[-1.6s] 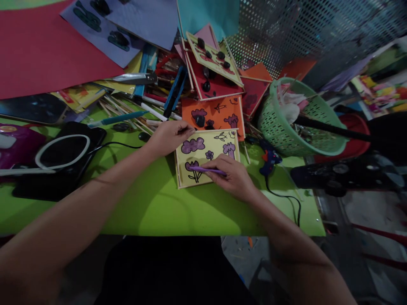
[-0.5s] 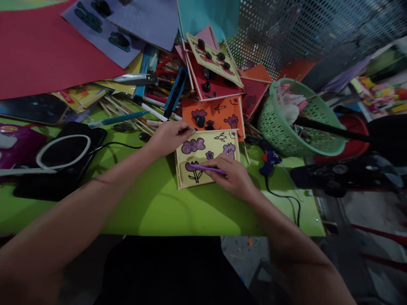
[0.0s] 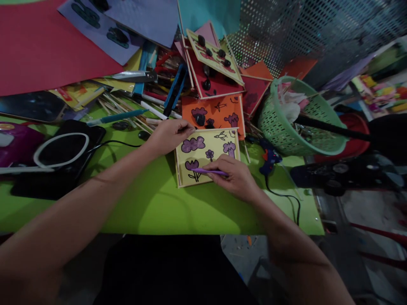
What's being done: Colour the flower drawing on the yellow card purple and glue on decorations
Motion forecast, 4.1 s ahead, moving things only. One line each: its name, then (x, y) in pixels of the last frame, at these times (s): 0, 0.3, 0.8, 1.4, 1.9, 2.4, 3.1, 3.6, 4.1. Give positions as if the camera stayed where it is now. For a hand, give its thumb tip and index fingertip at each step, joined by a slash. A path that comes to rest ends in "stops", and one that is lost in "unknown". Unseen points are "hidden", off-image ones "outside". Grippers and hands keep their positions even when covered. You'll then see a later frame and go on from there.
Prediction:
purple marker pen: (211, 171) (212, 171) (214, 169) (230, 151) (236, 149) (221, 169) (216, 172) stops
right hand: (208, 172)/(202, 171) (210, 171)/(204, 171) (213, 170)/(208, 169) (237, 156)/(232, 151) (245, 154)/(240, 150) (219, 171)/(216, 167) (212, 174)/(210, 172) stops

